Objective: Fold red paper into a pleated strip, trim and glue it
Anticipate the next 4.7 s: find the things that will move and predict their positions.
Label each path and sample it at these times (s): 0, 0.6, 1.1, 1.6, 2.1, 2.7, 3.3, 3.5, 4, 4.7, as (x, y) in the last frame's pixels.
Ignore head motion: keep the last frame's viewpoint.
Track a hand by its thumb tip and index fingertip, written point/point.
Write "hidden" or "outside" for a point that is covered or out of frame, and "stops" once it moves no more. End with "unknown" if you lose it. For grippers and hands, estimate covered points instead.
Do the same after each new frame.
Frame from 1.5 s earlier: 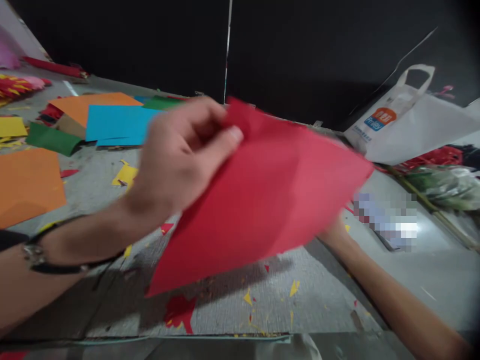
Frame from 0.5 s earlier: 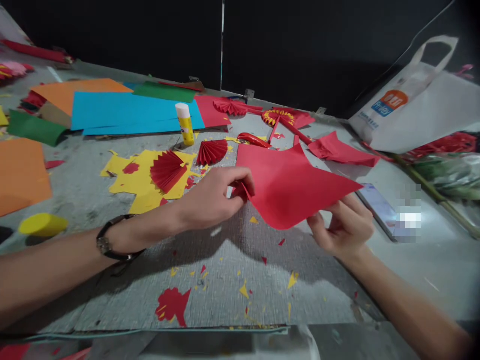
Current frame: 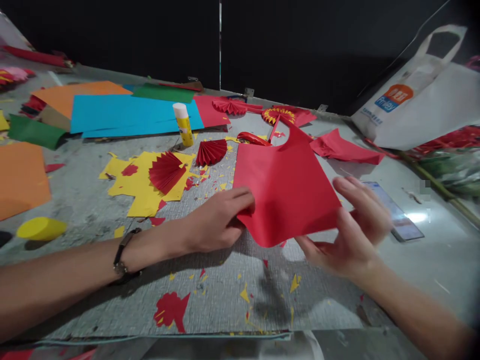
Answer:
red paper sheet: (285, 190) (272, 219) (271, 213) (273, 210) (272, 202) (278, 199) (276, 206) stops
left hand: (236, 226)/(252, 222) (251, 283)/(260, 271) (245, 293)/(221, 242) (261, 282)/(249, 226) (252, 276)/(260, 236) (246, 273)/(263, 268) (238, 234)/(255, 232) (241, 248)/(265, 244) (247, 270)/(265, 264) (253, 275)/(260, 270)
right hand: (296, 225)/(301, 224) (289, 292)/(276, 267) (273, 248)/(262, 247) (270, 281)/(257, 244) (278, 266)/(267, 262) (293, 260)/(271, 258) (272, 250)/(274, 254) (274, 253)/(274, 257) (286, 264)/(278, 257) (290, 270)/(263, 267)

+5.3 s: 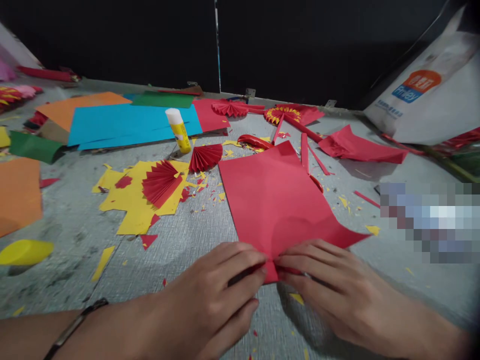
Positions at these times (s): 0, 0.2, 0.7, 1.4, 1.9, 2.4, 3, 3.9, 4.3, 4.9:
red paper sheet: (279, 205) (277, 205) (278, 205) (280, 204) (280, 205) (283, 205) (284, 207) (283, 207) (282, 208) (286, 218)
left hand: (256, 299)/(273, 284) (260, 302)/(274, 282) (266, 322)/(268, 296) (268, 328)/(267, 303) (264, 327)/(269, 304) (260, 328)/(267, 295) (261, 344)/(270, 299) (263, 342)/(270, 292) (260, 337)/(265, 294) (240, 296)/(264, 297)
right hand: (310, 281)/(280, 283) (304, 286)/(275, 281) (290, 299)/(267, 287) (298, 293)/(266, 286) (292, 299)/(266, 287) (292, 299)/(268, 288) (292, 301)/(270, 291) (291, 301)/(267, 290) (290, 301)/(267, 290) (282, 324)/(255, 303)

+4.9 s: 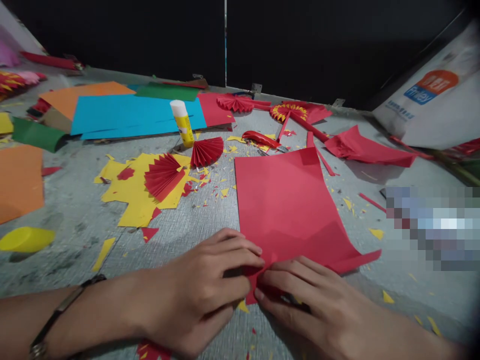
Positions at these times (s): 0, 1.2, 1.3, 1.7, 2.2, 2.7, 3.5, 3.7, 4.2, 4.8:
left hand: (240, 293)/(264, 295) outside/(252, 312) outside/(254, 313) outside/(259, 315) (250, 345)/(255, 325) (245, 340)/(249, 324) (245, 350)/(260, 319) (245, 345)/(262, 315) (244, 343)/(263, 315) (244, 341)/(264, 319)
right hand: (282, 323)/(255, 300) (286, 315)/(267, 304) (288, 314)/(268, 303) (292, 316)/(271, 306) (295, 310)/(276, 306) (308, 299)/(288, 299) (306, 304)/(297, 301) (306, 307)/(297, 303) (310, 308)/(300, 304) (303, 276)/(300, 280)

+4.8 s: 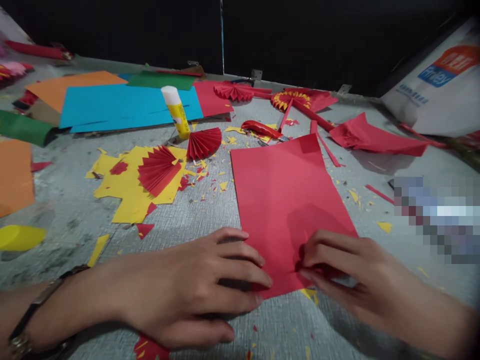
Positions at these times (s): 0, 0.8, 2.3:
left hand: (244, 343)/(265, 317) (241, 335)/(260, 314) (239, 321)/(233, 323)
right hand: (306, 272)/(303, 276) (305, 275)/(310, 284) (301, 282)/(306, 297)

